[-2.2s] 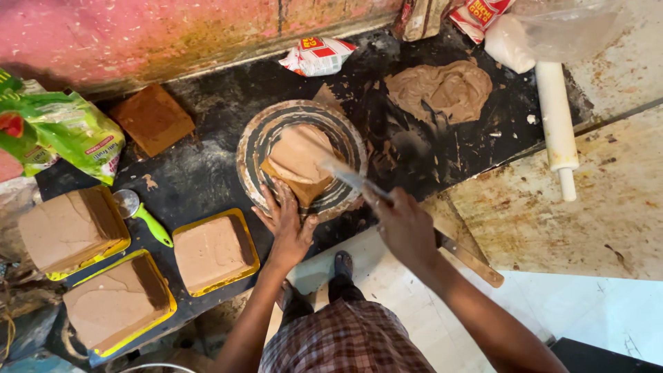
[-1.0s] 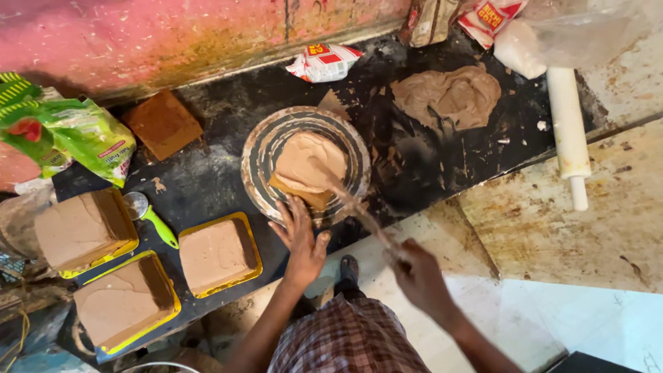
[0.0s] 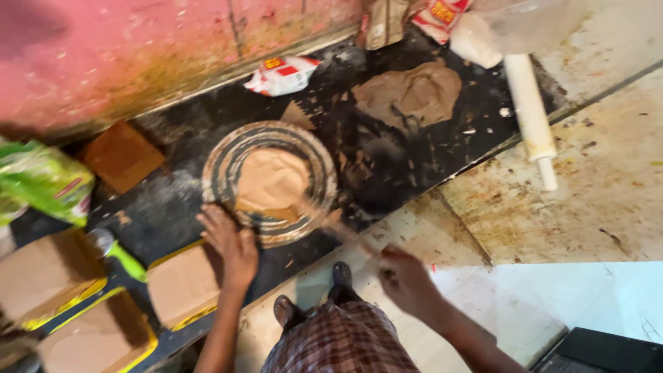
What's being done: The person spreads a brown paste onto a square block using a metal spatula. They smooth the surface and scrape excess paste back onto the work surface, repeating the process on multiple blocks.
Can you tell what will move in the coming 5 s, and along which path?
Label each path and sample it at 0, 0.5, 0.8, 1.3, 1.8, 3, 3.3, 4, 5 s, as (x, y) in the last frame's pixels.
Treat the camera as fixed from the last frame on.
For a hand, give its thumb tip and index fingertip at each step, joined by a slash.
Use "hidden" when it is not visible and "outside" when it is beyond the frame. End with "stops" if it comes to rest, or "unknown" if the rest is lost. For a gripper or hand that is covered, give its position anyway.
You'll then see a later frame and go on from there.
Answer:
long metal spatula with wooden handle: (373, 252) (446, 166) (424, 177) (378, 185) (354, 212) (332, 203) (362, 220) (388, 147) (344, 199)
round ringed cake turntable: (269, 183) (275, 175) (275, 175) (266, 177) (246, 180) (250, 177) (251, 180) (275, 175) (275, 175)
square cake block with brown frosting: (272, 183) (277, 175) (277, 175) (265, 178) (247, 181) (255, 177) (254, 179) (275, 174) (275, 174)
left hand: (247, 227)/(216, 206) (243, 233)/(209, 226) (252, 237)/(221, 228) (232, 232)/(208, 221) (232, 245)/(203, 230) (221, 249)/(206, 230) (219, 247)/(200, 229) (363, 225)/(351, 205) (334, 256)/(335, 263)
right hand: (379, 270)/(366, 263) (438, 169)/(439, 162) (434, 189)/(424, 179) (389, 200)/(379, 193) (360, 229)/(351, 219) (331, 221)/(318, 203) (336, 223)/(327, 215) (398, 160)/(382, 150) (431, 119)/(433, 119)

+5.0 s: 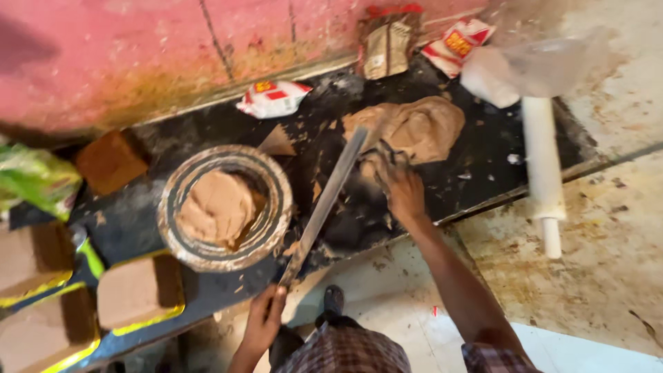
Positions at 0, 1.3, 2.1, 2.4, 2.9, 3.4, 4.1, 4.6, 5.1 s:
long metal spatula with wooden handle: (309, 236) (430, 203) (323, 207) (205, 160) (168, 180) (184, 161) (269, 179) (449, 200) (405, 226)
round ringed cake turntable: (225, 208) (231, 206) (213, 206) (196, 211) (182, 211) (189, 208) (219, 208) (225, 212) (214, 206)
square cake block with brown frosting: (220, 209) (225, 208) (202, 205) (186, 211) (166, 213) (174, 206) (207, 206) (212, 215) (202, 208)
left hand: (283, 294)/(285, 301) (207, 267)/(209, 255) (186, 255)/(193, 244) (186, 256)/(183, 241) (178, 253)/(175, 236) (180, 248)/(181, 234) (185, 251)/(184, 240) (177, 263)/(180, 253) (170, 261)/(173, 251)
right hand: (403, 172)/(408, 170) (435, 216)/(426, 198) (333, 222)/(322, 212) (167, 221)/(176, 215) (142, 234)/(144, 222) (157, 226)/(165, 217) (207, 236)/(205, 224) (446, 210)/(446, 199) (400, 232)/(395, 224)

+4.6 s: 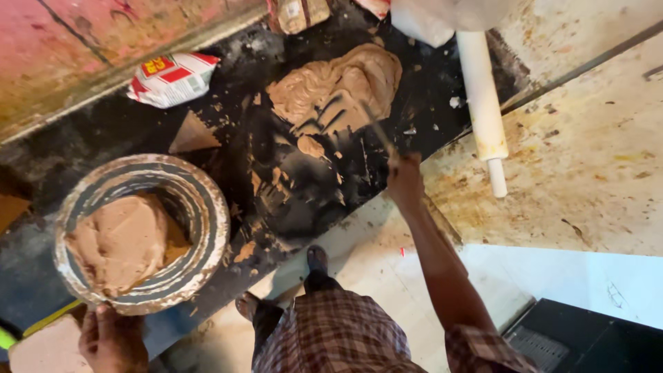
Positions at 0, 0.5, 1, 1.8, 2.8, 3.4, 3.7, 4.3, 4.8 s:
long metal spatula with wooden handle: (394, 155) (354, 195) (35, 202) outside (24, 231) (368, 198) (404, 157) (212, 214) outside
round ringed cake turntable: (142, 233) (132, 227) (95, 244) (98, 244) (121, 220) (115, 236) (132, 241) (95, 243) (93, 251)
square cake block with brown frosting: (123, 243) (117, 235) (88, 242) (100, 241) (110, 209) (91, 230) (105, 238) (76, 232) (71, 237)
left hand: (101, 305)/(101, 291) (90, 305)/(91, 292) (74, 311)/(79, 290) (81, 299)/(80, 279) (40, 242)/(54, 236) (55, 309)/(59, 295) (83, 309)/(82, 290) (44, 318)/(41, 301) (76, 305)/(59, 289)
right hand: (392, 166)/(390, 154) (350, 204)/(344, 195) (19, 301)/(36, 288) outside (32, 316)/(43, 299) (367, 210)/(362, 188) (403, 172)/(403, 163) (197, 255)/(169, 250) outside

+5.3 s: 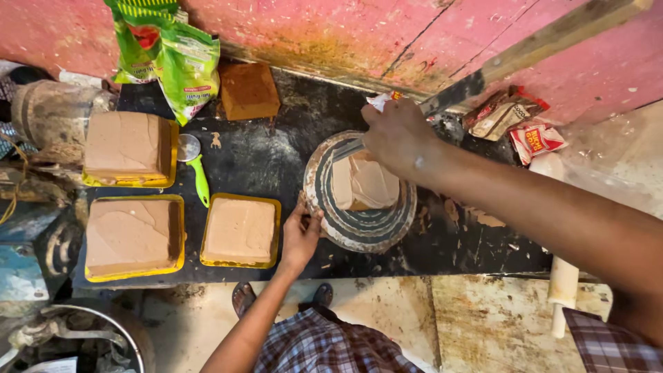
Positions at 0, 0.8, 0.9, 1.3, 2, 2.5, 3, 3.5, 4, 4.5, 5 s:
long metal spatula with wooden handle: (451, 95) (520, 291) (531, 289) (531, 284) (527, 169) (477, 167) (475, 109) (499, 146) (516, 270) (510, 241) (499, 247)
round ringed cake turntable: (359, 192) (363, 194) (354, 192) (350, 193) (356, 188) (350, 184) (358, 189) (361, 187) (357, 201) (361, 197) (346, 187)
square cake block with brown frosting: (365, 182) (365, 180) (354, 177) (347, 179) (358, 170) (352, 167) (364, 175) (364, 168) (366, 185) (362, 182) (350, 172)
left hand: (322, 213)/(319, 201) (314, 208)/(312, 204) (309, 208)/(306, 201) (310, 216)/(312, 211) (323, 219)/(308, 204) (319, 217)/(308, 199) (320, 212)/(310, 195) (312, 186)/(311, 178) (299, 187)/(300, 201) (323, 219)/(326, 215) (296, 211)/(301, 217)
right hand: (375, 161)/(389, 149) (510, 284)/(511, 272) (525, 289)/(525, 284) (527, 289)/(530, 275) (445, 202)/(440, 198) (394, 203)/(397, 194) (379, 159)/(394, 153) (416, 188)/(420, 176) (492, 273)/(483, 259) (505, 250)/(508, 242) (497, 256)/(492, 255)

